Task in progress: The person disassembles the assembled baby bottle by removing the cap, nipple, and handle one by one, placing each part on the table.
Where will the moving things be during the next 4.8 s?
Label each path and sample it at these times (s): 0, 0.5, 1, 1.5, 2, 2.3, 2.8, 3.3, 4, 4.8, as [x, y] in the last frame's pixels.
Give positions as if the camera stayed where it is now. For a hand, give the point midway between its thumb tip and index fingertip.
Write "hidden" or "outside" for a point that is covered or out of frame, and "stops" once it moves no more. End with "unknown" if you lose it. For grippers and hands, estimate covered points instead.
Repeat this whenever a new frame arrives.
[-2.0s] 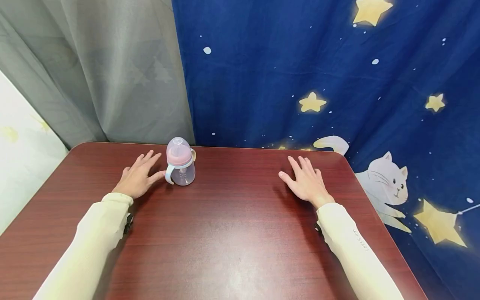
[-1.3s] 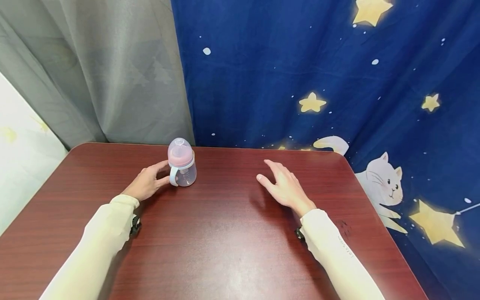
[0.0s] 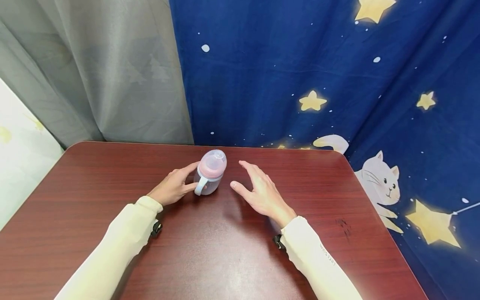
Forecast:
clear baby bottle body: [208, 182] [217, 189] [218, 188] [217, 188] stops
clear dome bottle cap: [215, 162] [231, 174] [236, 177] [239, 177] [241, 175] [246, 173] [259, 168] [259, 177] [253, 199] [253, 204]
pink nipple collar with straw: [212, 167] [228, 177] [232, 179] [234, 179] [234, 179] [232, 178] [230, 173] stops
light blue handle ring: [207, 177] [219, 186] [222, 188] [223, 188] [224, 188] [223, 186] [221, 183] stops
left hand: [199, 174] [212, 184] [216, 185] [217, 186] [217, 186] [215, 184] [213, 180] stops
right hand: [231, 172] [229, 175] [231, 179] [233, 179] [235, 178] [239, 175] [253, 170] [255, 179] [249, 200] [249, 206]

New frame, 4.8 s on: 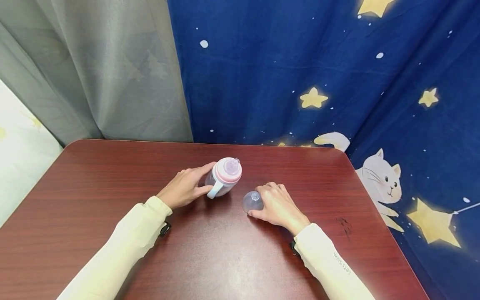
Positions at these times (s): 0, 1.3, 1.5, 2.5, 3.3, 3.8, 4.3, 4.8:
pink nipple collar with straw: [229, 169] [234, 176] [234, 176] [234, 179] [237, 177] [236, 177] [236, 180] [237, 183]
light blue handle ring: [221, 180] [223, 186] [222, 186] [223, 188] [223, 186] [223, 187] stops
left hand: [212, 176] [217, 183] stops
right hand: [248, 205] [230, 180] [230, 179] [228, 182] [229, 180] [228, 180] [228, 184] [230, 186]

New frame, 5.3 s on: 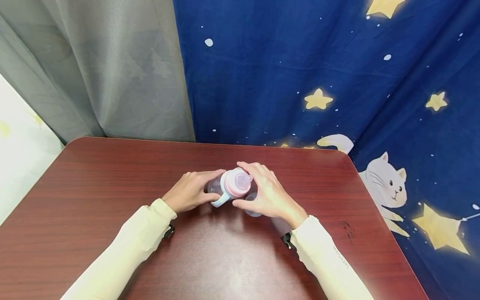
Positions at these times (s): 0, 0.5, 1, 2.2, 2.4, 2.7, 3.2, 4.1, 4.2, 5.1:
clear baby bottle body: [217, 186] [216, 185] [217, 184] [221, 183] [221, 182] [223, 182] [224, 182] [220, 177] stops
pink nipple collar with straw: [239, 182] [238, 178] [238, 177] [243, 166] [246, 162] [254, 156] [267, 153] [253, 177] [251, 179] [250, 184]
light blue handle ring: [226, 189] [224, 188] [223, 187] [227, 183] [228, 182] [230, 181] [230, 180] [225, 174] stops
left hand: [219, 185] [217, 184] [218, 183] [218, 182] [219, 182] [217, 183] [217, 181] [212, 176] stops
right hand: [231, 184] [231, 181] [231, 180] [235, 167] [238, 162] [245, 155] [258, 151] [244, 180] [244, 181] [243, 185]

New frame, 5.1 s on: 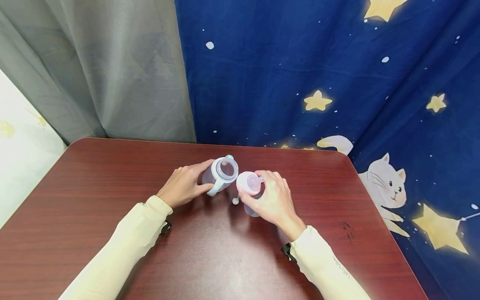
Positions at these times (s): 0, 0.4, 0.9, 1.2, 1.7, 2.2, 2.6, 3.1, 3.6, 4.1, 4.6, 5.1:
right hand: [244, 184] [246, 180] [244, 176] [242, 181] [241, 186] [241, 189] [241, 192] [241, 188] [234, 175] [227, 177] stops

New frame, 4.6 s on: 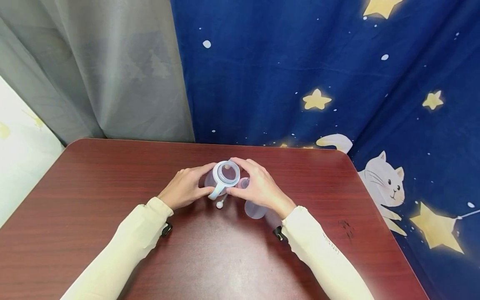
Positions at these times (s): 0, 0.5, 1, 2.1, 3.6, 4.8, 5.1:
light blue handle ring: [227, 176] [227, 179] [227, 179] [230, 176] [245, 197] [235, 220] [236, 223]
right hand: [224, 176] [224, 179] [223, 180] [226, 178] [242, 200] [232, 222] [233, 225]

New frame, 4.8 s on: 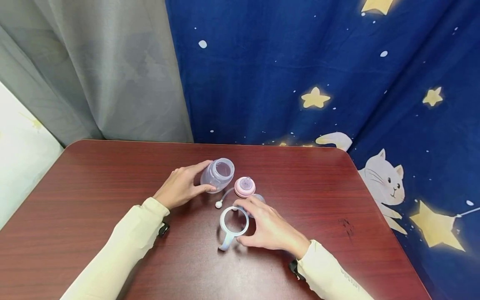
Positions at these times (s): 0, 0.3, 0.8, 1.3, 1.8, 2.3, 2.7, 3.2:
light blue handle ring: [234, 222] [235, 224] [239, 228] stops
right hand: [232, 223] [232, 226] [237, 228] [240, 230] [236, 229] [231, 187] [219, 168] [219, 170]

